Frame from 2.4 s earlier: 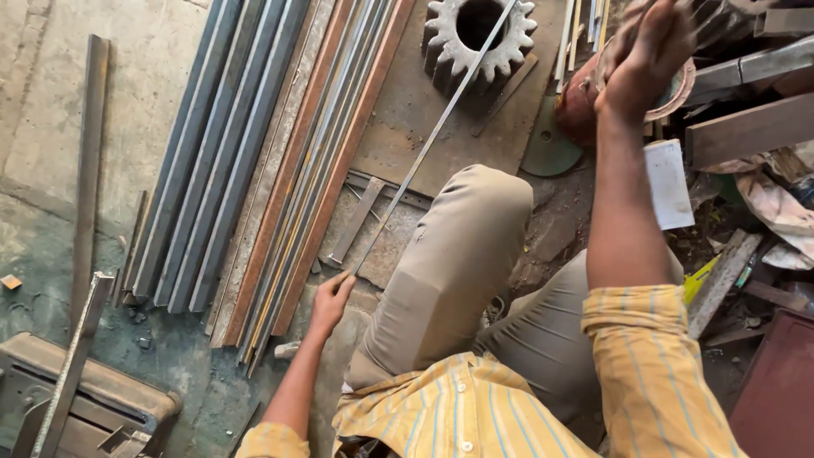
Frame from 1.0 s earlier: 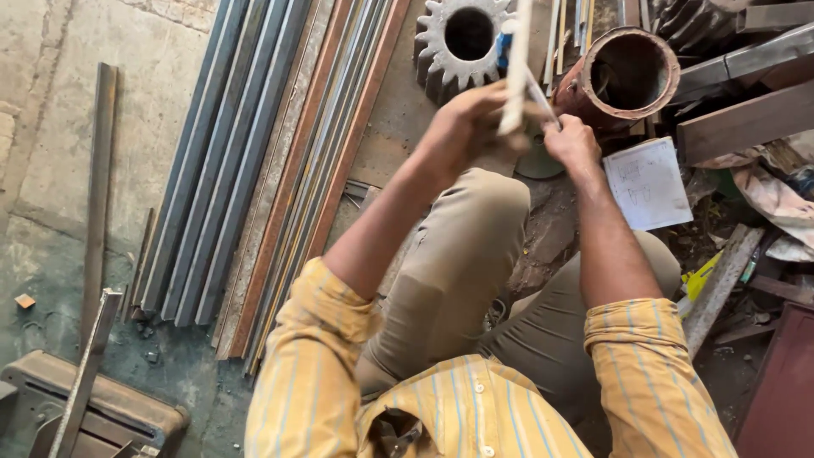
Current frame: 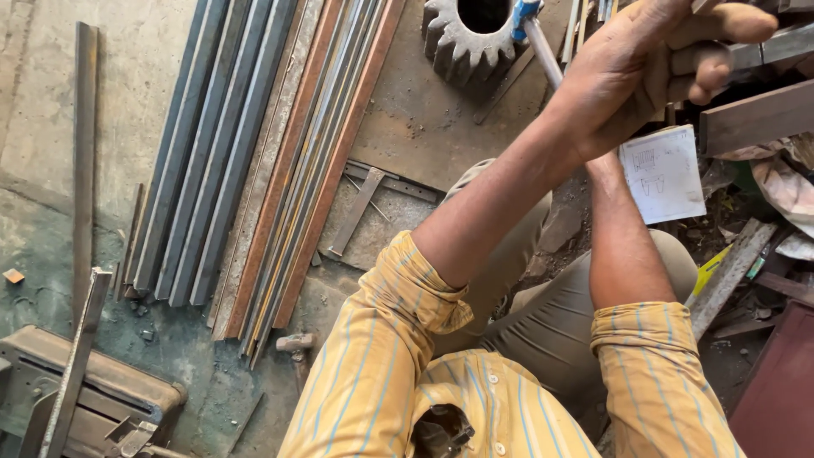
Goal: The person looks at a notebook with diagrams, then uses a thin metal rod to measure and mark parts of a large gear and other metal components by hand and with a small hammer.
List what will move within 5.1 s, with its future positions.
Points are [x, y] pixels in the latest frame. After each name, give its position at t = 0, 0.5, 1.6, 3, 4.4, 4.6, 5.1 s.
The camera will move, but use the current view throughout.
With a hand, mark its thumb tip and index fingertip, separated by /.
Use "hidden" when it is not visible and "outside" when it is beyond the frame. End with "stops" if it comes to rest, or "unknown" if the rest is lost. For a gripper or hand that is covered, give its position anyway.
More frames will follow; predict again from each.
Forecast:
blue-headed hammer with wooden handle: [543, 53] [552, 51] [585, 89] [526, 139] [535, 147] stops
thin square metal rod: [700, 4] [463, 88] [491, 60] hidden hidden hidden hidden
thin square metal rod: hidden hidden hidden hidden [371, 74] [388, 61] [477, 5]
left hand: outside/[743, 22] [438, 176]/[441, 182] [461, 139]/[454, 145] [303, 164]/[279, 158] [334, 210]/[336, 221] [359, 201]/[361, 205] [439, 118]/[445, 120]
right hand: [558, 99]/[571, 97] [562, 98]/[567, 124] [601, 132]/[622, 134] [542, 142]/[548, 148] [546, 157]/[551, 158] stops

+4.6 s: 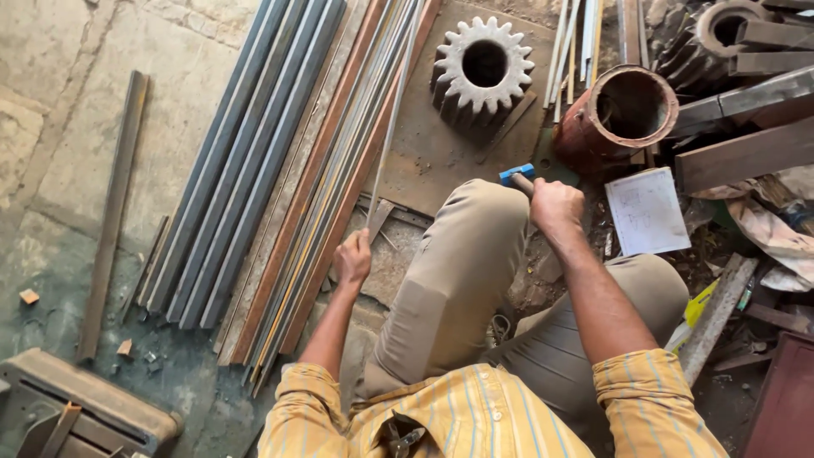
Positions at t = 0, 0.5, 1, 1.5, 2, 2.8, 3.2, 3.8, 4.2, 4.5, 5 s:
blue-headed hammer with wooden handle: [524, 184] [524, 181] [524, 183] hidden hidden [536, 189] [544, 171] [551, 95] [568, 67] [608, 65] [521, 93]
thin square metal rod: [396, 108] [470, 64] [565, 26] [627, 31] [606, 50] [532, 91] [468, 130] [472, 129] [453, 143] [454, 131] [455, 130]
left hand: [365, 228]/[366, 233] [438, 154]/[444, 156] [540, 112]/[562, 88] [611, 44]/[651, 64] [584, 44]/[618, 65] [516, 79]/[545, 88] [448, 193]/[448, 201] [447, 172]/[445, 183] [411, 218]/[410, 229] [440, 150]/[434, 159] [446, 147]/[442, 154]
right hand: [535, 196]/[541, 193] [537, 196]/[540, 191] [529, 201]/[538, 192] [529, 194]/[541, 198] [535, 193]/[545, 197] [547, 206]/[558, 200] [561, 190]/[557, 197] [554, 120]/[549, 133] [575, 95]/[554, 123] [612, 97]/[575, 116] [533, 128]/[530, 158]

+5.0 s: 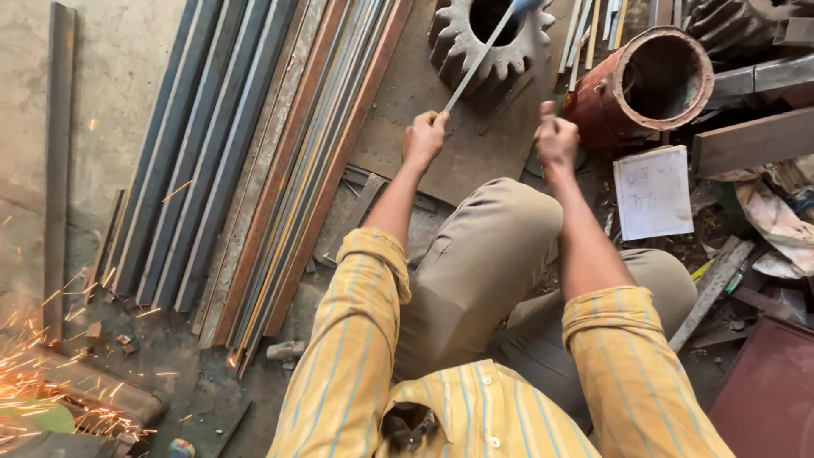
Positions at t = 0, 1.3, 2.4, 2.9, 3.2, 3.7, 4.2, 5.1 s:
blue-headed hammer with wooden handle: [539, 57] [551, 60] [535, 79] [533, 80] [534, 64] [562, 73] [742, 43] [592, 51]
thin square metal rod: [458, 94] [434, 120] [699, 65] [739, 61] [599, 74] [454, 111] [466, 103] [491, 70]
left hand: [446, 115]/[440, 121] [341, 273]/[341, 278] [685, 99]/[720, 68] [697, 62]/[744, 49] [598, 80]/[619, 94] [433, 170]/[432, 176] [458, 133]/[452, 138] [486, 91]/[477, 100]
right hand: [548, 101]/[542, 135] [548, 110]/[532, 146] [536, 140]/[531, 163] [535, 138]/[530, 166] [539, 134]/[530, 167] [571, 118]/[552, 154] [703, 101]/[639, 102] [567, 115]/[559, 111]

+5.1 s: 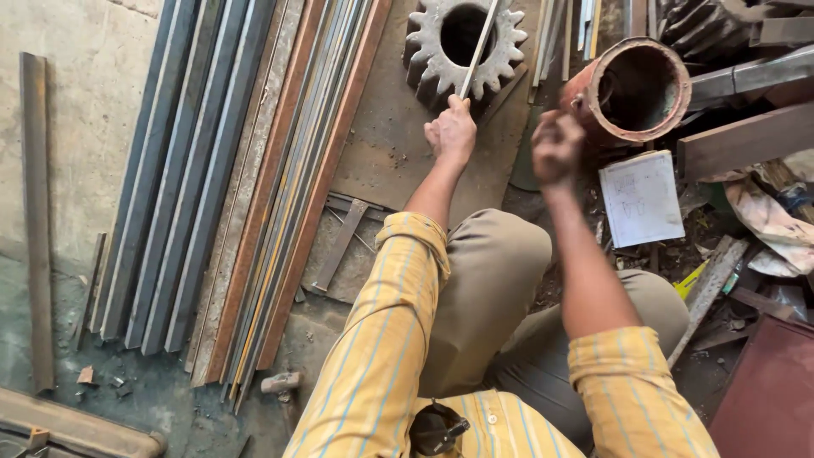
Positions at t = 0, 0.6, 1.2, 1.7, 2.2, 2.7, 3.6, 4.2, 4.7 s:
blue-headed hammer with wooden handle: [566, 57] [520, 97] [516, 71] [511, 69] [510, 63] [523, 97] [547, 78] [533, 73] [515, 99]
thin square metal rod: [468, 79] [445, 105] [645, 71] [669, 46] [651, 52] [440, 117] [441, 107] [433, 119] [294, 178]
left hand: [466, 100]/[457, 110] [428, 169]/[426, 180] [634, 48]/[679, 66] [626, 25]/[709, 68] [626, 17]/[692, 53] [425, 167]/[427, 173] [409, 161]/[408, 165] [378, 214]/[374, 211] [309, 161]/[318, 173]
right hand: [546, 125]/[539, 118] [531, 144]/[531, 170] [521, 157]/[528, 162] [512, 164]/[527, 158] [522, 156]/[531, 167] [531, 144]/[530, 172] [555, 128]/[538, 164] [527, 129]/[528, 148] [516, 142]/[522, 158]

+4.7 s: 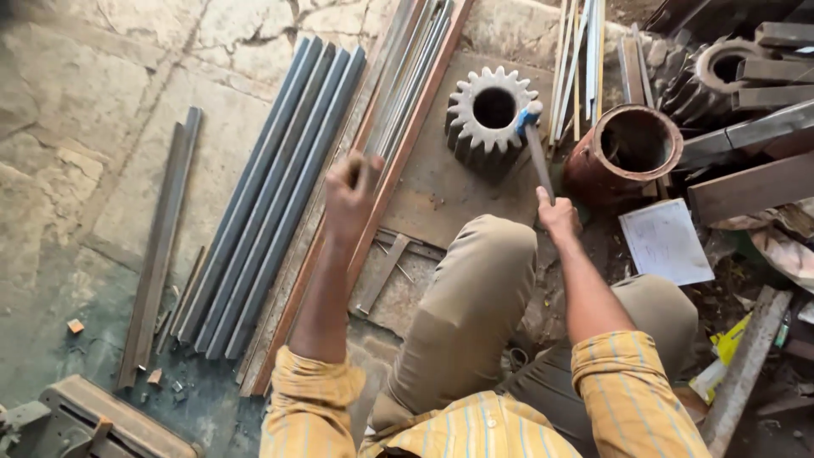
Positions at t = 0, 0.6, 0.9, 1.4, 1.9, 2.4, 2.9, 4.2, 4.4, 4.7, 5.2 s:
blue-headed hammer with wooden handle: [537, 155] [535, 154] [537, 154] [538, 153] [542, 150] [565, 121] [586, 86] [535, 140] [534, 142] [532, 141] [529, 128]
thin square metal rod: [361, 172] [270, 174] [269, 205] [396, 215] [445, 214] [459, 185] [452, 185] [460, 145] [445, 187] [454, 156] [566, 99]
left hand: [372, 160]/[376, 171] [186, 167]/[226, 139] [184, 224]/[221, 195] [338, 248]/[354, 222] [417, 254]/[436, 262] [425, 242]/[423, 253] [396, 284]/[402, 301] [449, 179]/[450, 175] [437, 212]/[440, 219] [443, 196]/[444, 206] [558, 121]/[594, 107]
right hand: [539, 188]/[547, 204] [536, 185]/[544, 203] [537, 186]/[545, 206] [539, 186]/[545, 208] [545, 185]/[548, 210] [573, 156]/[561, 179] [579, 83]/[562, 95] [553, 172]/[560, 183] [552, 170]/[558, 185] [548, 173]/[554, 183] [556, 165]/[559, 173]

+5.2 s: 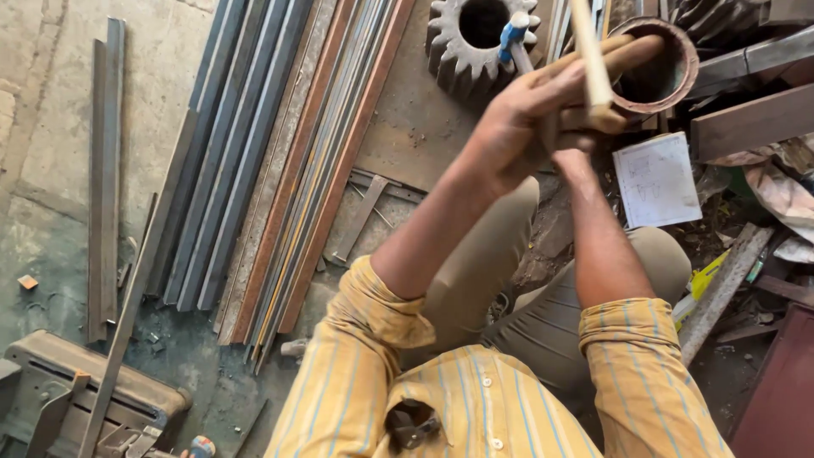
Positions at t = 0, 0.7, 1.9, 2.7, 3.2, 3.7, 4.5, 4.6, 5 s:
blue-headed hammer with wooden handle: [520, 59] [522, 74] [531, 79] [562, 50] [552, 49] [543, 103] [510, 158] stops
thin square metal rod: [585, 32] [650, 40] [502, 70] [424, 166] [420, 171] [440, 115] [481, 63] [491, 59] [556, 9]
left hand: [574, 65]/[618, 42] [606, 25]/[653, 58] [505, 44]/[523, 59] [341, 314]/[335, 337] [336, 328]/[328, 345] [398, 201]/[401, 194] [461, 111]/[456, 123] [483, 86]/[476, 97] [505, 77]/[493, 51]
right hand: [549, 105]/[551, 114] [545, 80]/[544, 89] [543, 115]/[545, 133] [569, 82]/[560, 115] [547, 86]/[545, 107] [564, 133]/[575, 129] [533, 169]/[530, 161] stops

